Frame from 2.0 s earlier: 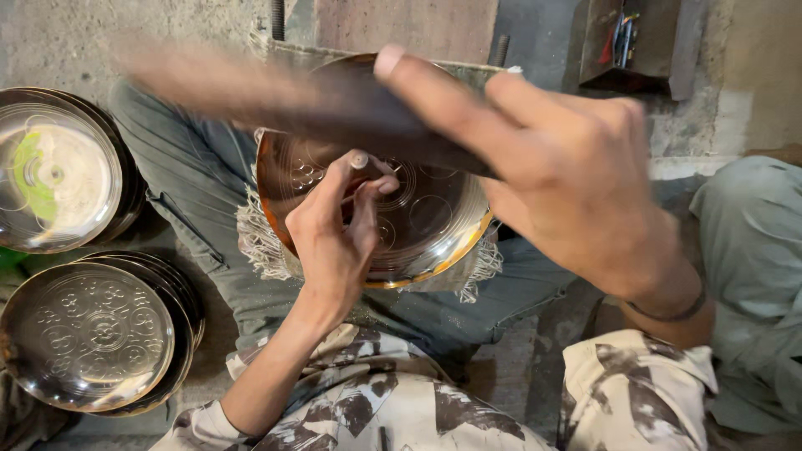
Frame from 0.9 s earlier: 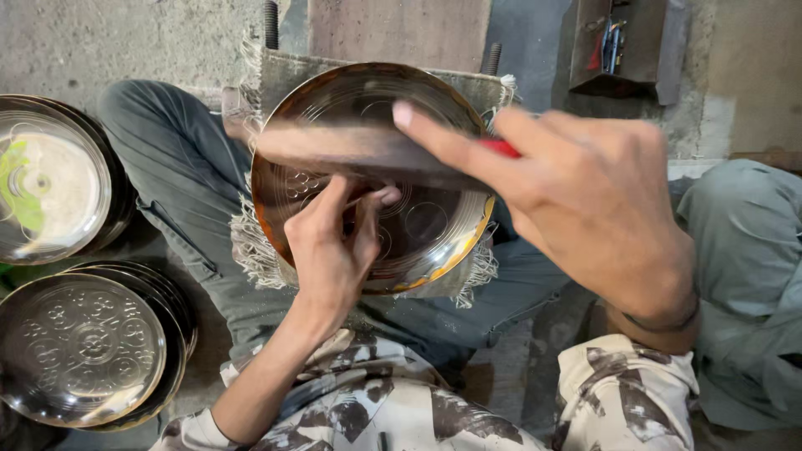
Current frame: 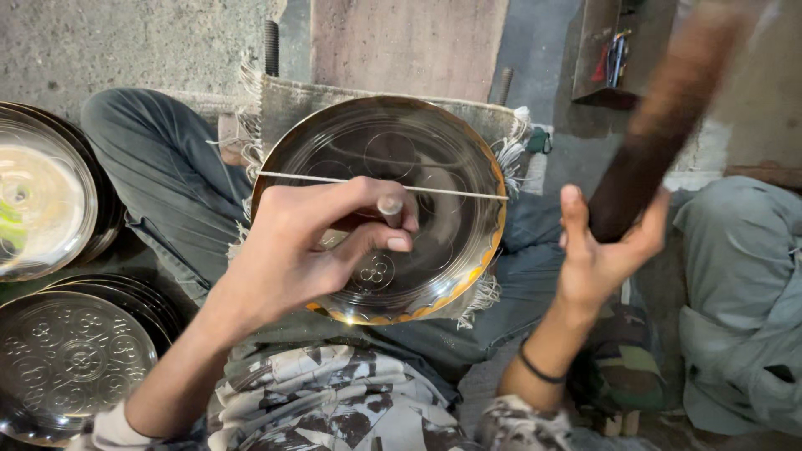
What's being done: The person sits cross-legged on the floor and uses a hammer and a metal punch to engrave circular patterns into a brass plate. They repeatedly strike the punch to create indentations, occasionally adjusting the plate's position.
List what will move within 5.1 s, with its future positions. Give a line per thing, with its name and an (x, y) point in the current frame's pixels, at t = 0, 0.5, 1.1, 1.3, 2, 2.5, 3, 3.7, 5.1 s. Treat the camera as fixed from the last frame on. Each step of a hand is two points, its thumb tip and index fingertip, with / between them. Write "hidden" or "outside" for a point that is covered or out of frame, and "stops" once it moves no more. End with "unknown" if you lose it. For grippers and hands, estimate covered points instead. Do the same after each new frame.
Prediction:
flat wooden mallet stick: (658, 119) (598, 163) (537, 156) (534, 155) (542, 158) (537, 169) (589, 177) (601, 187) (424, 151)
metal punch: (387, 213) (515, 356) outside outside hidden hidden hidden (280, 137) (391, 181)
left hand: (400, 239)/(401, 207) (418, 355)/(489, 339) outside outside (465, 385)/(475, 365) (412, 351)/(474, 340) (405, 300)/(476, 273) (327, 160)/(313, 127) (391, 192)/(400, 179)
right hand: (567, 183)/(622, 168) (515, 222)/(551, 194) (484, 214)/(511, 191) (483, 213)/(511, 189) (484, 205)/(507, 183) (480, 230)/(506, 196) (525, 228)/(546, 209) (529, 230)/(543, 230) (506, 185)/(481, 133)

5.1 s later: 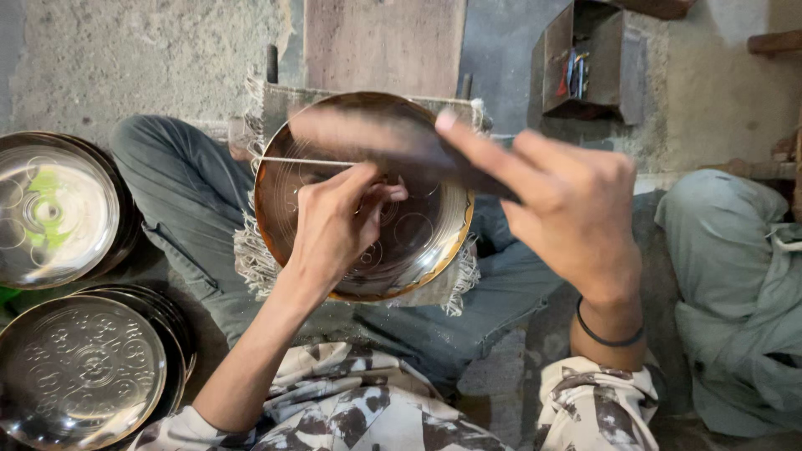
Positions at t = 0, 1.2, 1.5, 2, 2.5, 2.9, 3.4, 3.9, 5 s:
flat wooden mallet stick: (403, 148) (415, 145) (434, 146) (534, 188) (466, 221) (495, 174) (528, 130) (499, 125) (549, 191)
metal punch: (380, 182) (405, 177) (408, 177) (430, 193) (430, 210) (403, 194) (398, 173) (413, 178) (416, 194)
left hand: (380, 193)/(387, 178) (385, 205)/(405, 178) (386, 207)/(397, 183) (388, 218)/(428, 184) (383, 222)/(433, 196) (395, 215)/(406, 189) (382, 198)/(400, 168) (381, 211)/(407, 179) (383, 218)/(410, 193)
right hand: (479, 175)/(449, 126) (480, 198)/(467, 140) (487, 178)/(488, 122) (507, 233)/(554, 189) (470, 264)/(499, 221) (460, 233)/(500, 199) (481, 204)/(545, 162) (487, 191)/(517, 130) (502, 235)/(545, 195)

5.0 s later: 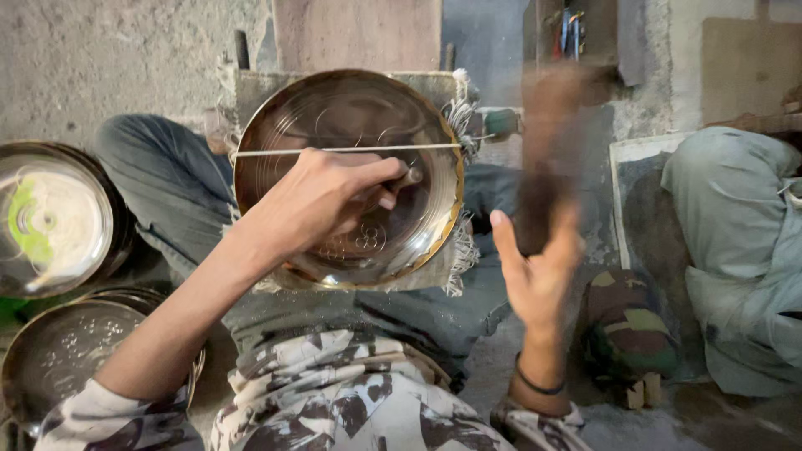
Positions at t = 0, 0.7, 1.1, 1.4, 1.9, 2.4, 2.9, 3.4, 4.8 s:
flat wooden mallet stick: (545, 163) (461, 213) (517, 214) (528, 196) (491, 160) (451, 126) (370, 49) (330, 145) (307, 148)
metal punch: (407, 177) (419, 202) (382, 147) (381, 155) (389, 160) (375, 160) (320, 160) (315, 193) (306, 207)
left hand: (376, 204)/(401, 175) (370, 210)/(426, 185) (375, 189)/(388, 167) (374, 191)/(384, 155) (343, 198)/(380, 160) (339, 202)/(365, 161) (349, 183)/(329, 149) (346, 186)/(332, 160) (325, 188)/(320, 168)
right hand: (499, 212)/(541, 167) (466, 255)/(490, 204) (488, 258)/(526, 231) (478, 242)/(527, 214) (473, 213)/(521, 164) (451, 157)/(466, 107) (426, 112)/(406, 32) (435, 136)/(347, 115) (385, 117)/(267, 96)

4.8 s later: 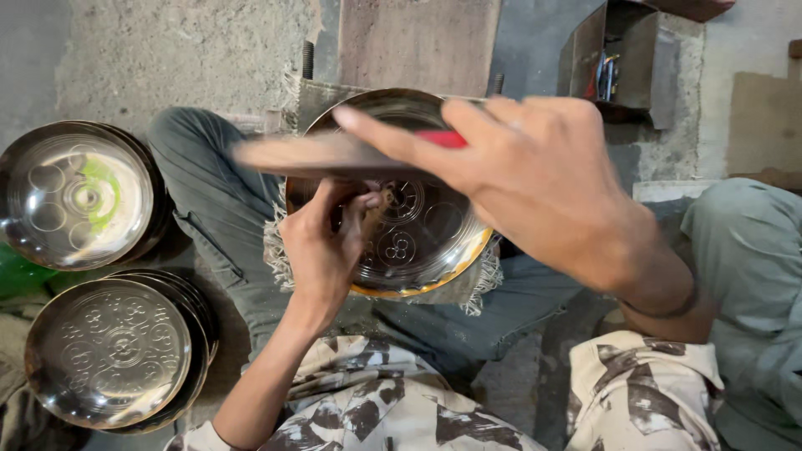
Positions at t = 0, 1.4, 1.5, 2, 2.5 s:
flat wooden mallet stick: (363, 155) (284, 137) (358, 167) (460, 129) (534, 175)
metal punch: (341, 210) (334, 192) (338, 221) (380, 160) (430, 170)
left hand: (361, 195)/(359, 175) (363, 199)/(352, 194) (366, 199)/(353, 194) (383, 192)/(389, 157) (380, 193)/(422, 170)
right hand: (437, 134)/(338, 105) (404, 138)/(323, 99) (432, 165)/(342, 131) (488, 185)/(534, 125) (495, 231)/(540, 191)

